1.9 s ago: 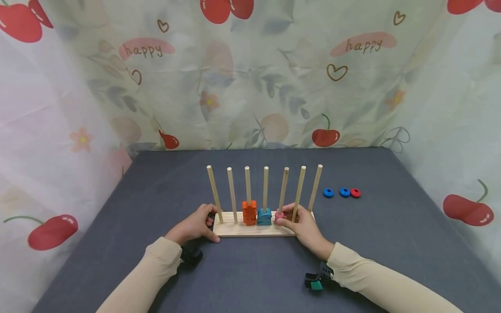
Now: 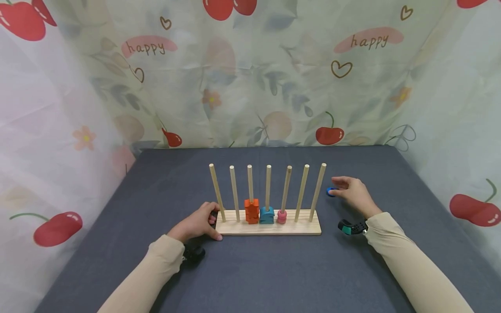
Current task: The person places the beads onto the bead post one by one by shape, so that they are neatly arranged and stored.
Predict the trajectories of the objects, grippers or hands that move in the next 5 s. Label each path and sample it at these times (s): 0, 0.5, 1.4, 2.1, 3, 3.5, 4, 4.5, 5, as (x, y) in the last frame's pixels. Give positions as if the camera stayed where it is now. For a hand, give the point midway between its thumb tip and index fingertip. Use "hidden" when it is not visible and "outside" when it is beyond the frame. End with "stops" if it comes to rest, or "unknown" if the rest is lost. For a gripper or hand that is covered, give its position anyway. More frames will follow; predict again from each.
round blue bead: (331, 191) (332, 190) (333, 151) (309, 160) (301, 189) (297, 210) (295, 218) stops
right hand: (328, 184) (326, 188) (327, 151) (307, 160) (298, 189) (294, 209) (292, 217) (292, 218) (305, 204)

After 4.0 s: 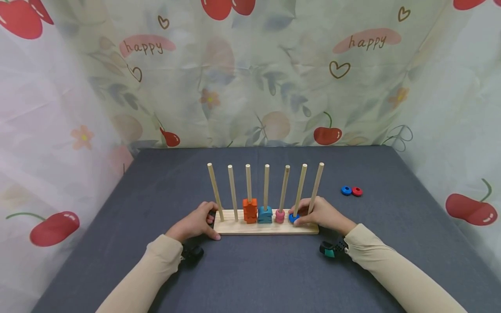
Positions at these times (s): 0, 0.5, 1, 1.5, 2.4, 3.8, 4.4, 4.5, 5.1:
round blue bead: (346, 190) (346, 190) (346, 190) (346, 190) (346, 190) (335, 153) (309, 162) (307, 164) (298, 193)
right hand: (290, 216) (290, 217) (303, 204) (337, 177) (341, 187) (330, 154) (303, 164) (301, 165) (293, 193)

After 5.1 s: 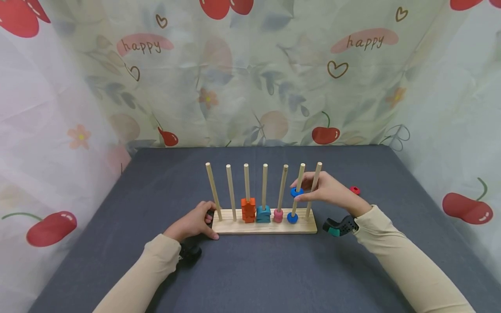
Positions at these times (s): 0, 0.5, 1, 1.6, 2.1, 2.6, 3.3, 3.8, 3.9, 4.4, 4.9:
round blue bead: (297, 192) (293, 213) stops
round red bead: (355, 190) (355, 190) (355, 190) (355, 190) (355, 190) (355, 190) (349, 176) (333, 151) (325, 152) (303, 163) (304, 163)
right hand: (292, 193) (289, 211) (288, 213) (300, 198) (342, 170) (346, 183) (341, 174) (328, 152) (322, 153) (300, 164) (299, 167)

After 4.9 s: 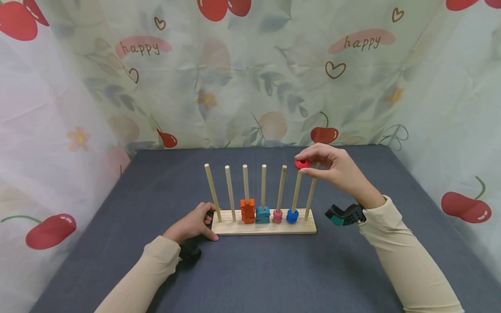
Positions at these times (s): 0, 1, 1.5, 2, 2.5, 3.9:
round red bead: (302, 163) (294, 201) (292, 210) stops
left hand: (220, 222) (220, 222) (220, 223) (220, 222) (214, 201) (200, 193)
right hand: (298, 167) (290, 200) (287, 209) (287, 209) (302, 185) unknown

